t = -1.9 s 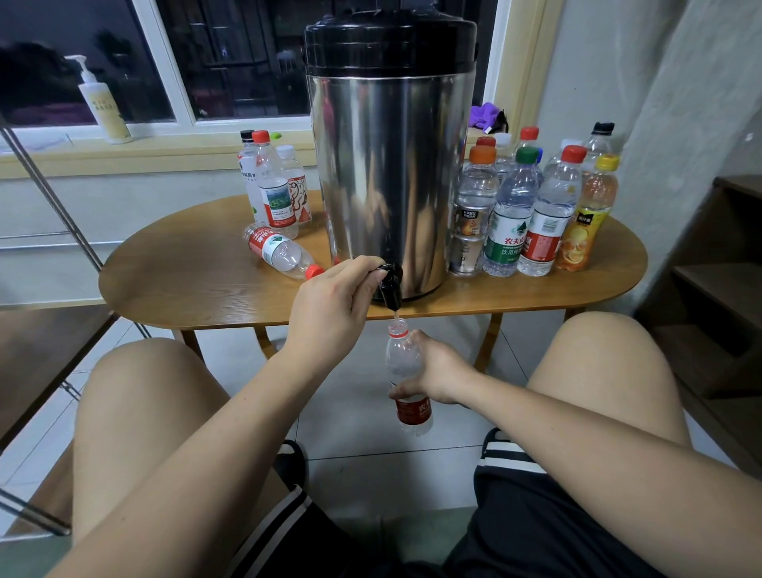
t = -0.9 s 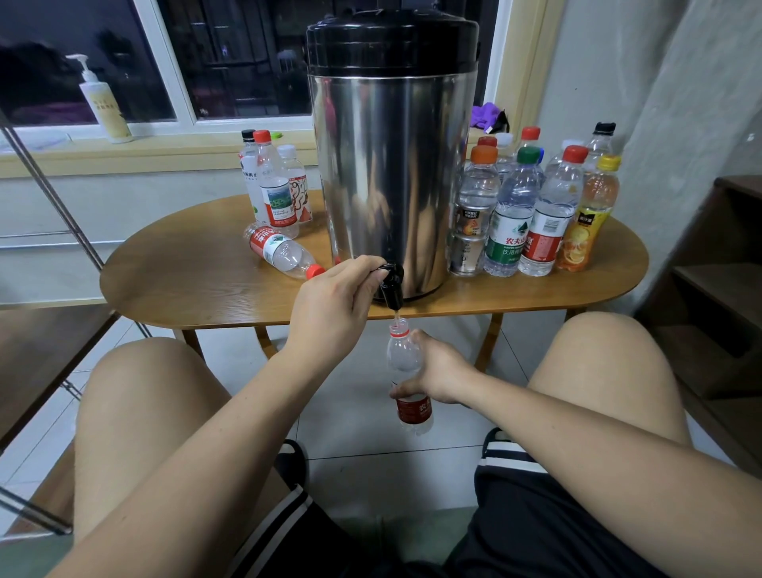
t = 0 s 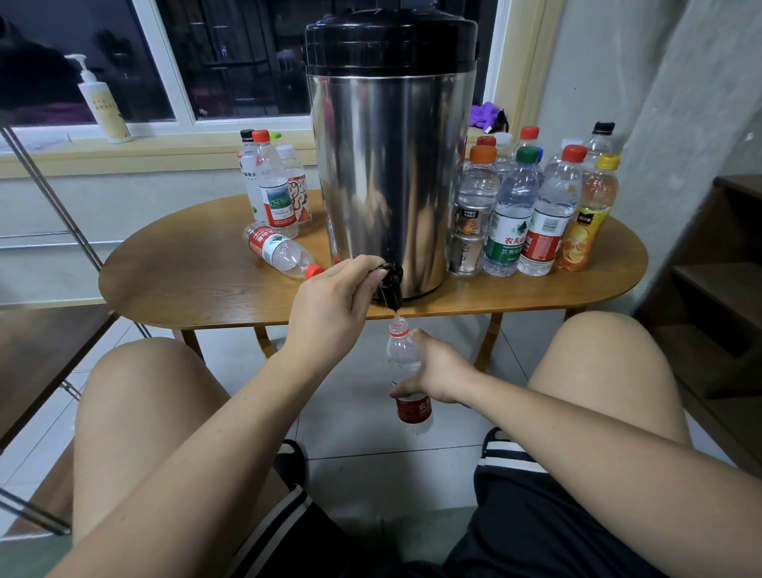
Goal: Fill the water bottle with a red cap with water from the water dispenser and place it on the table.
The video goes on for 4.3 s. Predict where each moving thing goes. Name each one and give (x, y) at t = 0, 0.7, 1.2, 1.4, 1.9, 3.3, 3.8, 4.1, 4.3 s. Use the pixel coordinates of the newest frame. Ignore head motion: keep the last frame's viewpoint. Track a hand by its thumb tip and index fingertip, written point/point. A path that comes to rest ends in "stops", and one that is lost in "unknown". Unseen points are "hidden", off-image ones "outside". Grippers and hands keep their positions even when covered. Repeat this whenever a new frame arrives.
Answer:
clear water bottle with red label: (407, 377) (407, 376) (406, 374) (406, 371) (406, 370) (391, 382) (393, 398) stops
red bottle cap: hidden hidden hidden hidden hidden (372, 333) (366, 347) (361, 354) (360, 351)
black dispenser tap lever: (385, 267) (384, 267) (385, 252) (385, 251) (382, 258) stops
left hand: (374, 269)/(376, 270) (375, 270)/(377, 269) (376, 251)/(381, 251) (376, 249)/(382, 246) (345, 269)/(348, 295) (382, 337)/(369, 324) (385, 354)/(369, 343) (368, 367)/(379, 346) (371, 363)/(373, 340)
right hand: (387, 393)/(408, 340) (386, 395)/(406, 337) (383, 393)/(402, 339) (383, 391)/(401, 343) (385, 390)/(398, 341) (371, 410)/(380, 351) (377, 423)/(383, 364) (372, 423)/(379, 365) (370, 422)/(379, 365)

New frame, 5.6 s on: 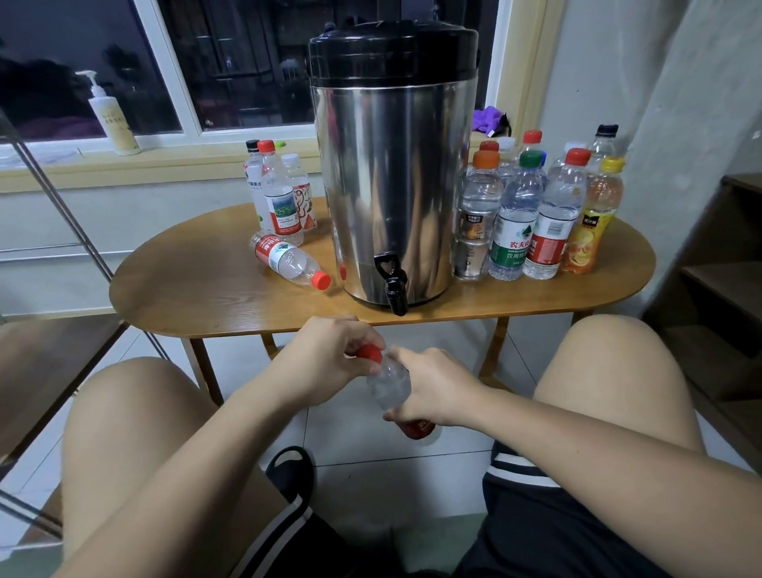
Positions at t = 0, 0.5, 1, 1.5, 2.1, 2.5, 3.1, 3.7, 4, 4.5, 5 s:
clear water bottle with red label: (398, 396) (400, 400) (453, 330) (500, 237) (492, 224) stops
clear water bottle with red label: (287, 260) (287, 260) (287, 260) (287, 260) (287, 260) (281, 253) (283, 253) (291, 274) (351, 334) (424, 391) (427, 391)
red bottle cap: (369, 353) (371, 353) (453, 259) (515, 172) (504, 162) stops
red bottle cap: (321, 281) (321, 281) (321, 281) (321, 281) (321, 281) (321, 280) (323, 277) (309, 226) (315, 245) (375, 324) (370, 339)
left hand: (378, 368)/(382, 350) (381, 365)/(382, 349) (380, 340)/(385, 327) (374, 332)/(379, 322) (353, 307)/(354, 299) (324, 290)/(327, 264) (324, 280)/(330, 266) (318, 237)/(300, 218) (320, 247)/(309, 241) (370, 325)/(381, 314) (378, 328)/(366, 343)
right hand: (380, 419)/(383, 361) (384, 423)/(387, 367) (437, 339)/(447, 298) (478, 239)/(509, 214) (465, 252)/(509, 238) (468, 262)/(509, 237) (432, 343)/(462, 337) (383, 358)/(399, 348) (371, 378)/(379, 317) (391, 407)/(394, 358) (394, 406)/(401, 359)

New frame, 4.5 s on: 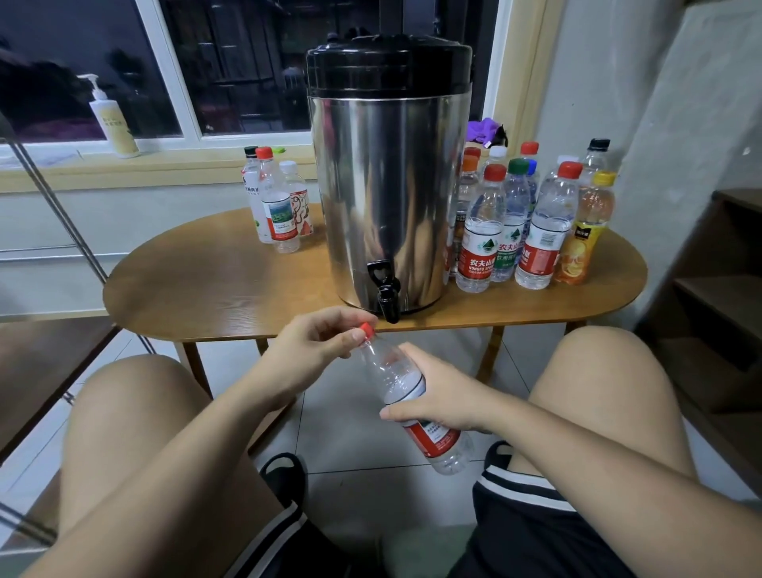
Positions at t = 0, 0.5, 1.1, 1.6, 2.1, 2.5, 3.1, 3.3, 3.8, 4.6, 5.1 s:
red bottle cap: (366, 331) (361, 346) (360, 340) (348, 328) (339, 280) (354, 286) hidden hidden hidden hidden hidden
black dispenser tap lever: (380, 273) (380, 273) (380, 273) (380, 273) (380, 273) (379, 273) (381, 285) (382, 285) (382, 283) (383, 290) (384, 290)
left hand: (361, 332)/(372, 322) (369, 335)/(357, 350) (375, 357)/(384, 328) (355, 326)/(357, 329) (364, 260)/(368, 261) (380, 275)/(375, 276) (380, 288)/(378, 288) (378, 285)/(378, 284) (375, 284)/(379, 286) (377, 292)/(379, 291) (377, 293)/(382, 289)
right hand: (381, 414)/(385, 366) (384, 413)/(392, 366) (389, 401)/(399, 353) (383, 396)/(401, 359) (388, 390)/(405, 345) (385, 385)/(405, 347) (385, 387)/(404, 348) stops

